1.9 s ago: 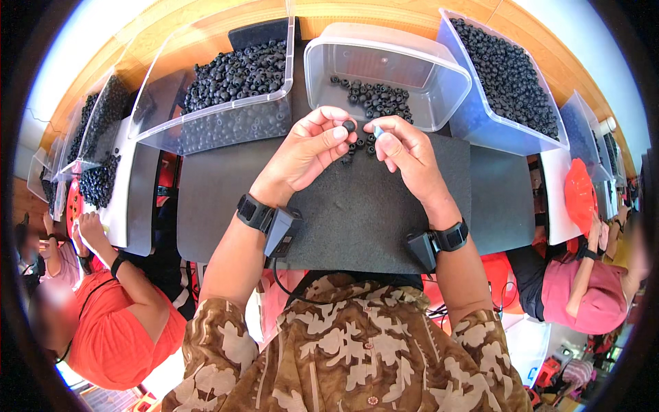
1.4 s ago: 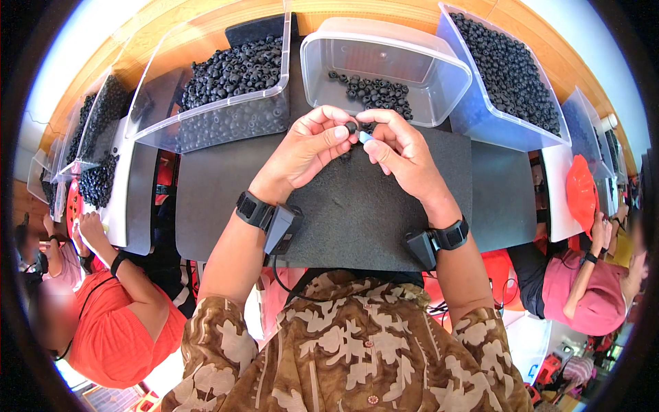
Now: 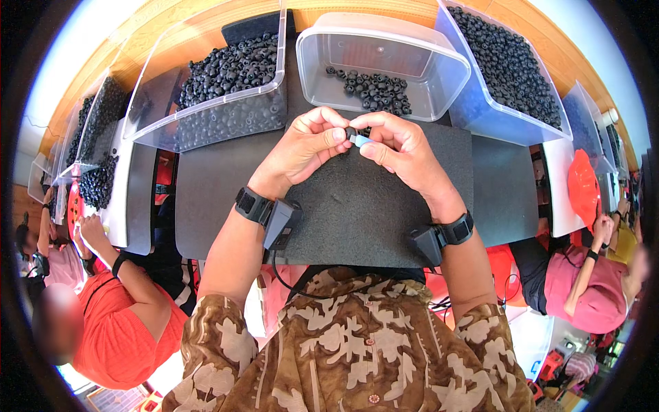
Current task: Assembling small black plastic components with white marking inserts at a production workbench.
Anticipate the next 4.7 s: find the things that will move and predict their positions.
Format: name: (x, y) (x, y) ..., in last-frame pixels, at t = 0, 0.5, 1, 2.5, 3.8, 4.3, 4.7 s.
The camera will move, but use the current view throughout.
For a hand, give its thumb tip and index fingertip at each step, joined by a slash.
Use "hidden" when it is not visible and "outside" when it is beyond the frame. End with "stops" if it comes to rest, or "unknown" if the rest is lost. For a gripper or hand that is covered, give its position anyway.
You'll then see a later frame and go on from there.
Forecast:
light blue craft knife: (362, 141) (366, 132) (377, 126) (384, 114) (362, 136) stops
left hand: (338, 133)/(340, 126) (342, 135)/(341, 130) (351, 139)/(353, 132) (343, 129)/(351, 117) (334, 120)/(343, 119) stops
right hand: (361, 149)/(354, 130) (363, 139)/(355, 124) (363, 136)/(358, 113) (386, 115)/(374, 114) (361, 142)/(353, 117) (361, 147)/(354, 124) (361, 146)/(354, 126)

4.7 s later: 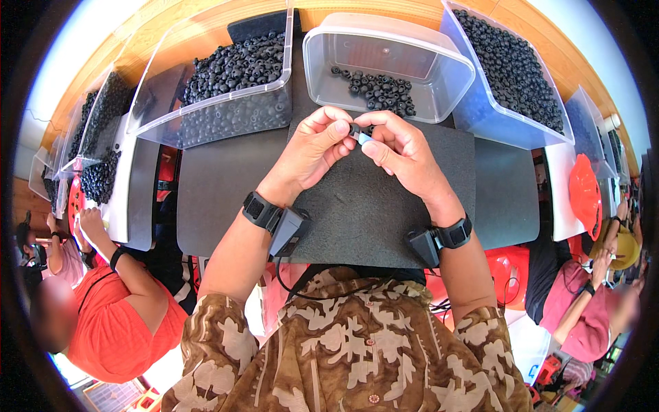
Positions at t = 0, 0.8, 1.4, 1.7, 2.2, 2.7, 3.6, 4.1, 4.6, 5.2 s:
light blue craft knife: (364, 139) (364, 138) (371, 126) (397, 116) (404, 110) (401, 110) (363, 136) (364, 138) (369, 131) (388, 120)
small black plastic cap: hidden hidden hidden hidden (357, 140) (356, 134) (351, 126) (352, 129) (358, 136) (361, 140)
left hand: (341, 124)/(345, 122) (340, 123)/(345, 124) (346, 124)/(350, 126) (349, 130)/(348, 129) (346, 124)/(341, 112) (354, 138)/(353, 126) (337, 126)/(342, 119) (339, 127)/(343, 123) (345, 133)/(346, 128) (349, 137)/(352, 133)
right hand: (365, 147)/(358, 126) (364, 145)/(357, 129) (371, 135)/(363, 116) (379, 122)/(379, 107) (389, 113)/(389, 99) (388, 113)/(384, 102) (363, 141)/(355, 118) (363, 145)/(354, 123) (368, 136)/(358, 123) (372, 132)/(369, 112)

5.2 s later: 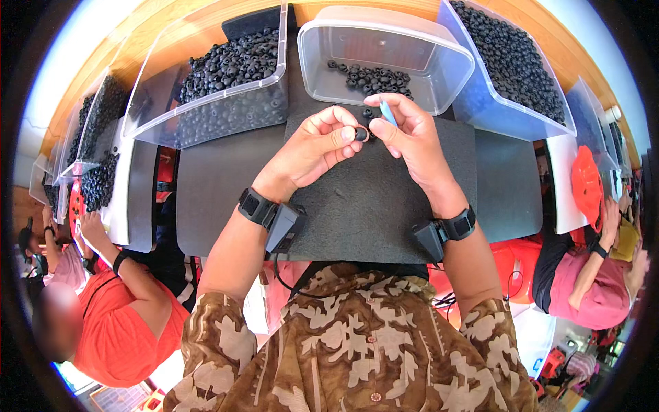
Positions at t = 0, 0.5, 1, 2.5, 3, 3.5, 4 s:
light blue craft knife: (387, 113) (389, 125) (382, 119) (369, 125) (389, 110) (402, 99) (405, 100)
small black plastic cap: (360, 134) (364, 130) (354, 122) (355, 126) hidden hidden hidden
left hand: (348, 131)/(351, 128) (353, 128)/(358, 123) (341, 120)/(351, 116) (342, 122)/(345, 119) (345, 124)/(340, 120) (350, 130)/(348, 115) (353, 129)/(356, 115)
right hand: (371, 126)/(368, 106) (365, 138)/(373, 132) (382, 122)/(374, 114) (368, 131)/(358, 118) (374, 118)/(373, 98) (387, 104)/(384, 87) (392, 105)/(390, 87)

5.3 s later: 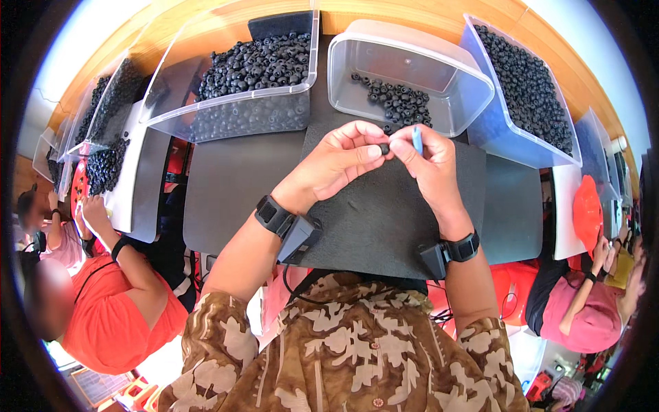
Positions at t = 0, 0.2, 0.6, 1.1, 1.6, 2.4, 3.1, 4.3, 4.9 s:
light blue craft knife: (417, 139) (415, 138) (391, 144) (388, 149) (386, 153) (385, 153) (415, 132) (434, 145) (394, 135)
small black plastic cap: (384, 148) (376, 138) (373, 133) (375, 137) (373, 139) (374, 145) (383, 153) hidden hidden
left hand: (374, 148)/(381, 133) (365, 139)/(374, 123) (359, 134)/(367, 121) (361, 137)/(368, 127) (360, 138)/(365, 129) (363, 145)/(363, 138) (373, 152)/(374, 144) (391, 144)/(392, 137) (358, 136)/(370, 126)
right hand: (394, 143)/(392, 143) (409, 138)/(405, 123) (391, 151)/(390, 136) (386, 156)/(382, 130) (383, 158)/(379, 133) (383, 161)/(377, 142) (395, 138)/(397, 118) (428, 116)/(419, 103) (397, 138)/(391, 133)

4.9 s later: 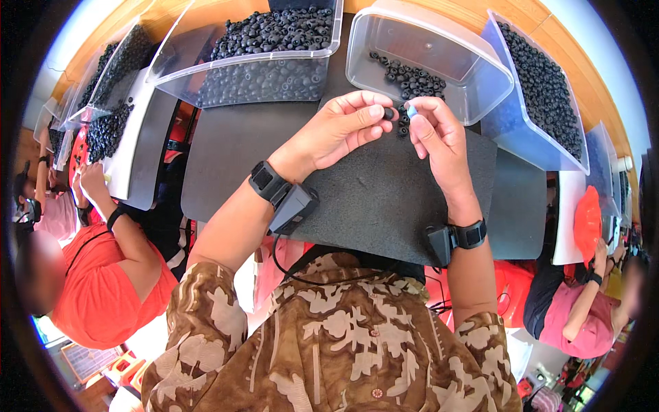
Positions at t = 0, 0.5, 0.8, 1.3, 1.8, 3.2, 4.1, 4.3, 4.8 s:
light blue craft knife: (413, 113) (401, 124) (399, 127) (396, 131) (397, 131) (435, 121) (465, 110) (463, 109) (459, 108)
left hand: (376, 110)/(388, 103) (371, 110)/(381, 100) (376, 113)/(383, 107) (373, 117)/(379, 112) (373, 118)/(379, 112) (317, 36)/(323, 22) (382, 93)/(392, 80) (388, 92)/(391, 81) (418, 113)/(421, 105)
right hand: (416, 117)/(409, 111) (402, 130)/(396, 106) (399, 134)/(393, 109) (399, 137)/(393, 116) (397, 138)/(392, 117) (412, 123)/(415, 107) (448, 101)/(447, 94) (446, 101)/(443, 95) (441, 102)/(440, 96)

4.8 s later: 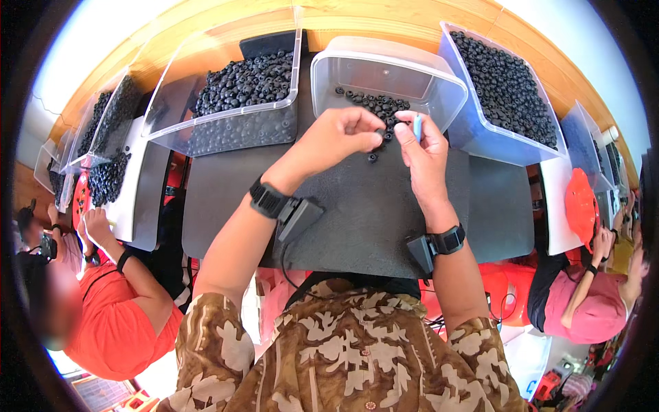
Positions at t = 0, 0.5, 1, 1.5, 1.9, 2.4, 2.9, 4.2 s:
light blue craft knife: (417, 128) (389, 152) (405, 147) (381, 144) (382, 141) (371, 152) (370, 153) (372, 147)
small black plastic cap: hidden (367, 151) (368, 146) (357, 135) (354, 133) (359, 140) (358, 142) (356, 147)
left hand: (379, 141)/(382, 132) (358, 150)/(369, 152) (357, 144)/(371, 147) (349, 136)/(360, 130) (345, 135)/(354, 126) (348, 139)/(355, 132) (347, 139)/(356, 133) (346, 142)/(353, 139)
right hand: (399, 126)/(398, 120) (368, 157)/(371, 146) (376, 152)/(379, 148) (380, 149)/(377, 145) (381, 149)/(378, 130) (370, 159)/(365, 134) (369, 160)/(366, 140) (370, 152)/(364, 139)

